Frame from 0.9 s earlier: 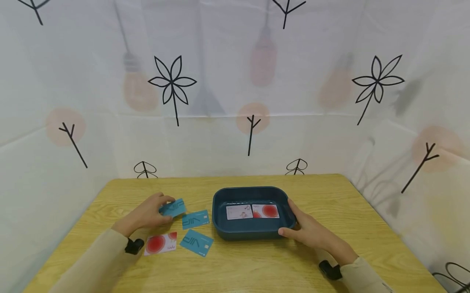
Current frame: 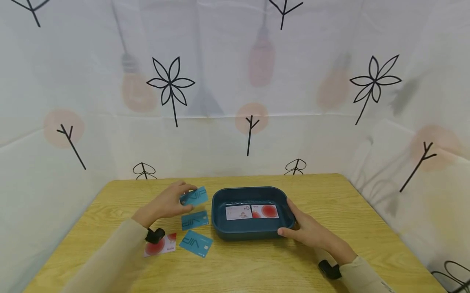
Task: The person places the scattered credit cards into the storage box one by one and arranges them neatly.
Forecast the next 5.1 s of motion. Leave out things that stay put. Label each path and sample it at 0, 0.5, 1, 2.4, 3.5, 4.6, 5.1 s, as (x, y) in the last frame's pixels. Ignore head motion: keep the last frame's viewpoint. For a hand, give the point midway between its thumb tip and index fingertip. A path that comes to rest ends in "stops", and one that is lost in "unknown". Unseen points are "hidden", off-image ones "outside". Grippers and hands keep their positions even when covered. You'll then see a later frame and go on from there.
teal VIP card: (194, 197) (208, 198) (224, 201) (255, 214) (262, 218) (262, 219) (266, 221)
left hand: (202, 199) (215, 200) (232, 203) (262, 216) (270, 220) (268, 215) (272, 220)

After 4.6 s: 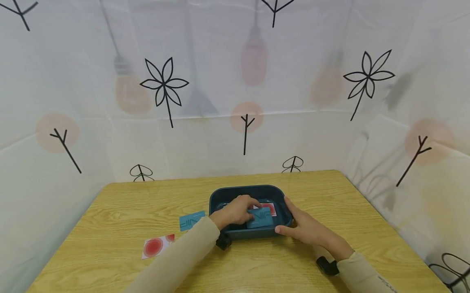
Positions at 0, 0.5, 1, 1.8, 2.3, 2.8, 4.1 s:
left hand: (265, 214) (269, 218) (271, 220) (271, 219) (266, 216) (247, 210) (199, 216)

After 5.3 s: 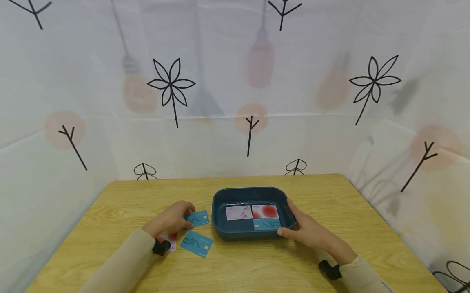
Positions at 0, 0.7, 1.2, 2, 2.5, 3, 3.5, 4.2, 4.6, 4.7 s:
teal VIP card: (197, 219) (196, 218) (196, 219) (196, 216) (196, 214) (197, 211) (198, 205) (199, 196) (209, 196) (212, 196)
left hand: (200, 220) (200, 221) (199, 218) (198, 214) (199, 210) (200, 207) (202, 202) (203, 192) (212, 192) (214, 193)

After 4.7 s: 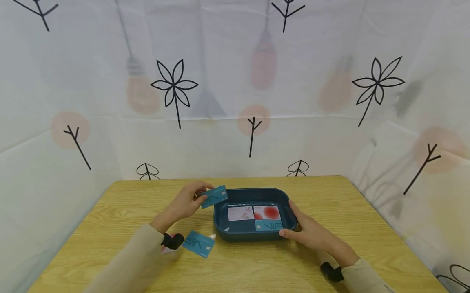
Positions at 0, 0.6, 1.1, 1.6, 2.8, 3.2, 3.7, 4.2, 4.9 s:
teal VIP card: (214, 196) (231, 204) (239, 211) (241, 217) (242, 221) (241, 222) stops
left hand: (216, 193) (235, 200) (244, 207) (247, 213) (246, 217) stops

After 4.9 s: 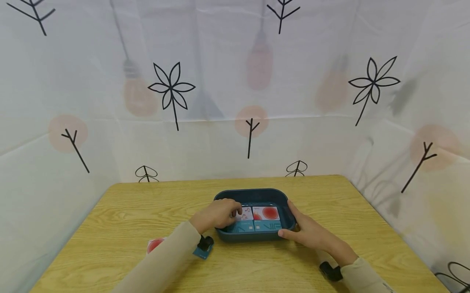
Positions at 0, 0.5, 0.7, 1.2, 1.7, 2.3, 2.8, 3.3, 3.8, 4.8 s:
left hand: (246, 218) (243, 215) (241, 214) (226, 212) (211, 220) (201, 230) (187, 236) (173, 244) (169, 249) (170, 244)

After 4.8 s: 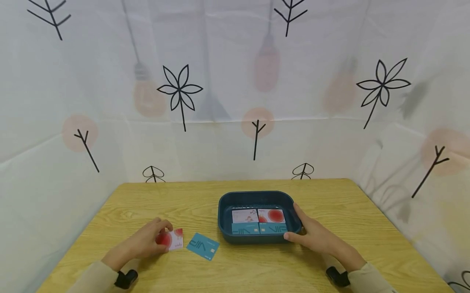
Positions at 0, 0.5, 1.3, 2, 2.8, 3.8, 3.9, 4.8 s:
red and white card: (170, 240) (171, 239) (172, 238) (178, 230) (209, 204) (243, 199) (245, 199) (265, 202)
left hand: (177, 242) (178, 241) (178, 242) (183, 232) (215, 207) (249, 202) (252, 201) (270, 204)

